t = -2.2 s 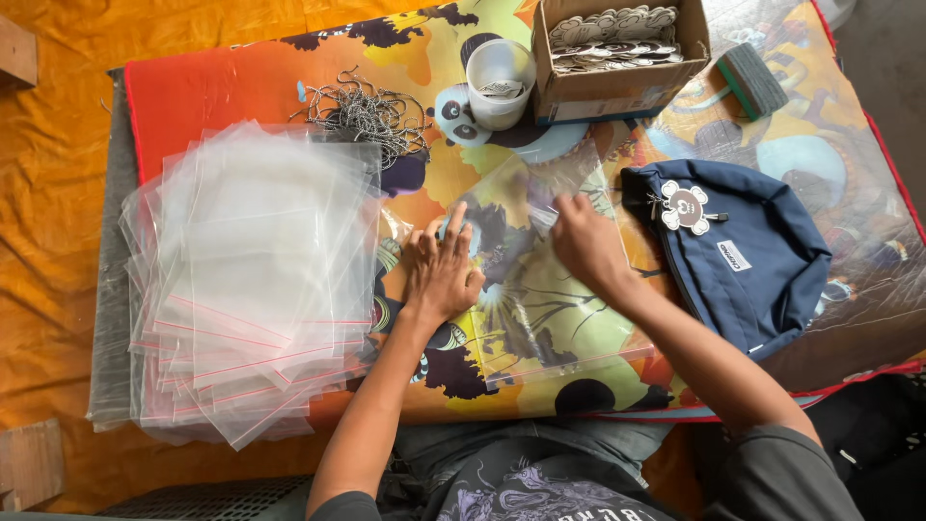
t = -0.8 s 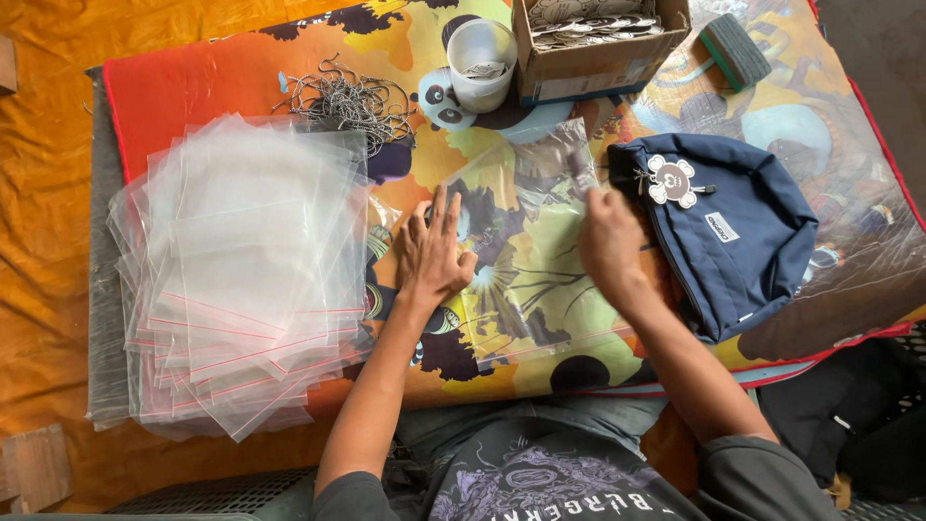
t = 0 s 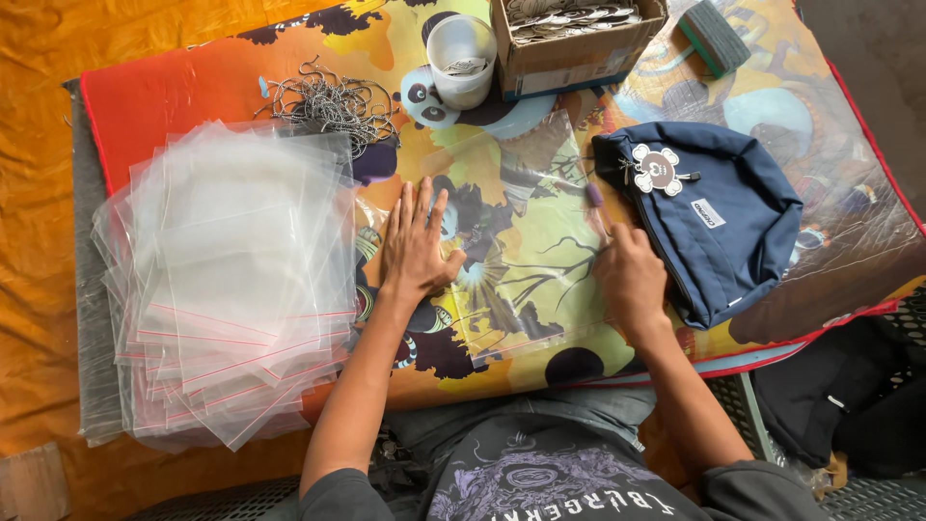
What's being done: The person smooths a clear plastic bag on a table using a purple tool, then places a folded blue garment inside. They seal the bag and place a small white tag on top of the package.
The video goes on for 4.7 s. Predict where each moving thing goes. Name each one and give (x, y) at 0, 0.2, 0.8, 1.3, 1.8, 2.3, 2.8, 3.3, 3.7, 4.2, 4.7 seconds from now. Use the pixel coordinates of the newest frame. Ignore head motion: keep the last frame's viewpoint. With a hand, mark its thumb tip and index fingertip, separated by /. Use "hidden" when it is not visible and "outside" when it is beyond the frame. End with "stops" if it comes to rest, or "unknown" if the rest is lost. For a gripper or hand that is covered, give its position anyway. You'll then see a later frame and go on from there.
purple toothbrush: (600, 216) (545, 264) (607, 275) (628, 319) (577, 349) (552, 333) (506, 347) (500, 300) (503, 262) (537, 210) (537, 197)
right hand: (612, 252)/(611, 232) (561, 298)/(555, 276) (614, 309)/(613, 292) (638, 353)/(634, 332) (596, 385)/(588, 366) (571, 360)/(563, 346) (543, 367)/(518, 342) (539, 316)/(512, 292) (539, 287)/(518, 264) (564, 237)/(554, 215) (561, 224)/(552, 205)

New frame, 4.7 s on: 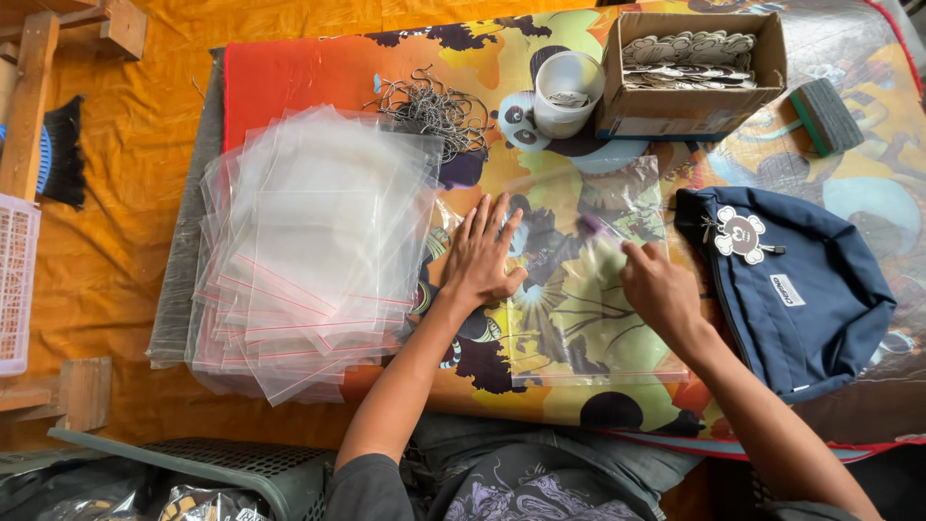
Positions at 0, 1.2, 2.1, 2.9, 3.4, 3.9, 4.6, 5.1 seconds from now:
purple toothbrush: (609, 236) (551, 236) (542, 314) (529, 185) (542, 230) (556, 225) (653, 176) (659, 185)
left hand: (517, 274)/(519, 213) (521, 243)/(521, 212) (528, 247)/(524, 211) (536, 285)/(522, 203) (537, 271)/(505, 200) (534, 275)/(515, 207) stops
right hand: (628, 267)/(623, 246) (581, 260)/(568, 246) (580, 337)/(556, 318) (559, 203)/(550, 192) (573, 247)/(562, 237) (584, 248)/(575, 232) (661, 213)/(665, 201) (665, 223)/(669, 206)

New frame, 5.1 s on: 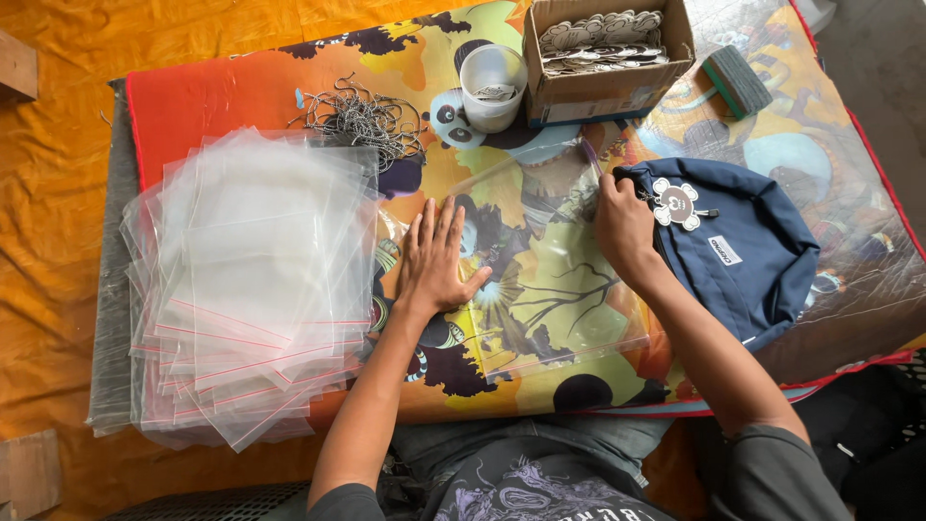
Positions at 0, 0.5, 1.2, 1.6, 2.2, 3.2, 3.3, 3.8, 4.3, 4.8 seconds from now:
purple toothbrush: (596, 166) (599, 195) (539, 288) (601, 274) (558, 334) (655, 349) (608, 361) (558, 352) (524, 333) (496, 377)
right hand: (608, 202)/(609, 185) (607, 237)/(611, 216) (571, 325)/(558, 312) (607, 314)/(605, 289) (581, 367)/(571, 347) (660, 384)/(661, 365) (621, 392)/(616, 379) (579, 378)/(572, 365) (559, 361)/(538, 336) (539, 393)/(515, 373)

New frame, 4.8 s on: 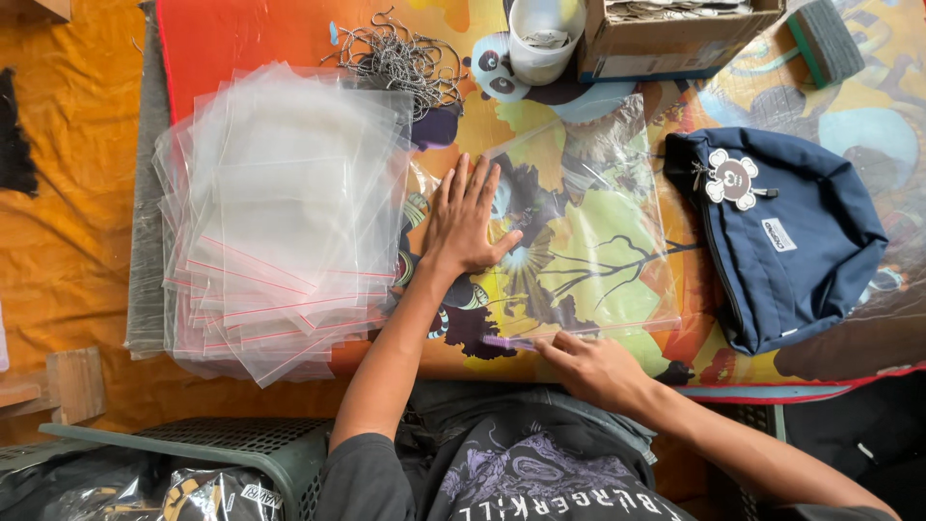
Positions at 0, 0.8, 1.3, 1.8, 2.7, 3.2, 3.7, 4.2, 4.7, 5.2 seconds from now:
purple toothbrush: (517, 344) (512, 322) (558, 204) (590, 185) (506, 302) (523, 179) (555, 130) (681, 219) (710, 253) (622, 292)
clear plastic zip bag: (577, 223) (577, 223) (577, 223) (577, 223) (577, 223) (577, 223) (581, 234) (587, 246) (570, 273) (553, 275)
left hand: (518, 237)/(497, 168) (504, 209)/(497, 167) (501, 207)/(496, 167) (502, 205)/(498, 167) (502, 207)/(497, 169) (506, 251)/(502, 168) (515, 259)/(531, 225) (537, 237)/(534, 251) (509, 234)/(524, 247) (503, 243)/(517, 252)
right hand: (559, 364)/(537, 342) (552, 341)/(531, 320) (581, 228)/(572, 214) (611, 216)/(604, 196) (542, 318)/(534, 308) (549, 196)/(537, 189) (572, 154)/(572, 137) (650, 256)/(680, 259) (652, 312)/(661, 213) (608, 323)/(618, 293)

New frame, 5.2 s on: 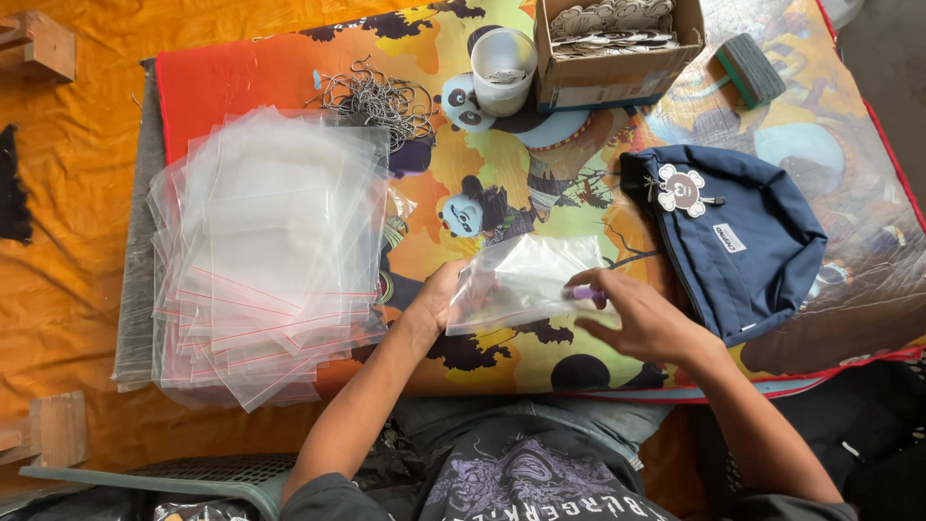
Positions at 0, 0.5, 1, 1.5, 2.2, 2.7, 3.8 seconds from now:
purple toothbrush: (587, 294) (598, 190) (567, 141) (539, 176) (506, 271) (503, 269) (499, 274)
clear plastic zip bag: (527, 285) (522, 285) (540, 276) (537, 250) (543, 246) stops
left hand: (482, 261)/(495, 270) (466, 255)/(469, 275) (456, 246)/(450, 273) (506, 258)/(494, 219) (463, 242)/(470, 209) (465, 239)/(469, 206) (472, 246)/(469, 205)
right hand: (577, 324)/(583, 295) (571, 272)/(607, 248) (566, 200)/(588, 185) (544, 205)/(566, 192) (545, 289)/(524, 271) (551, 283)/(519, 268) (537, 285)/(536, 285)

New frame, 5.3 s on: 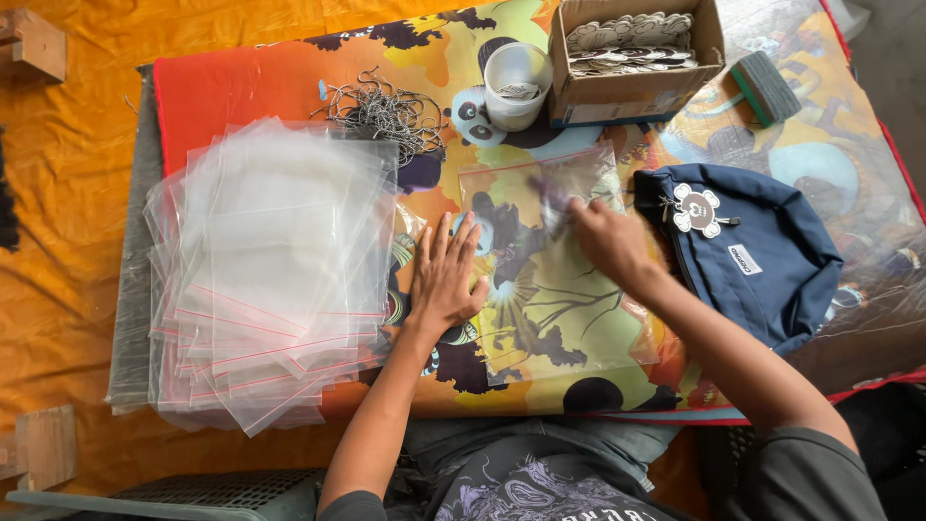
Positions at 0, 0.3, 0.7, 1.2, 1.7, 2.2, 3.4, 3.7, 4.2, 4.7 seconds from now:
purple toothbrush: (557, 198) (523, 249) (613, 176) (620, 183) (633, 212) (641, 242) (653, 330) (606, 348) (661, 362) (590, 389)
right hand: (583, 223)/(570, 208) (549, 276)/(533, 254) (617, 216)/(620, 195) (627, 225)/(632, 211) (635, 252)/(642, 233) (649, 283)/(654, 266) (663, 355)/(666, 354) (622, 385)/(617, 367) (667, 403)/(666, 382) (610, 430)/(606, 405)

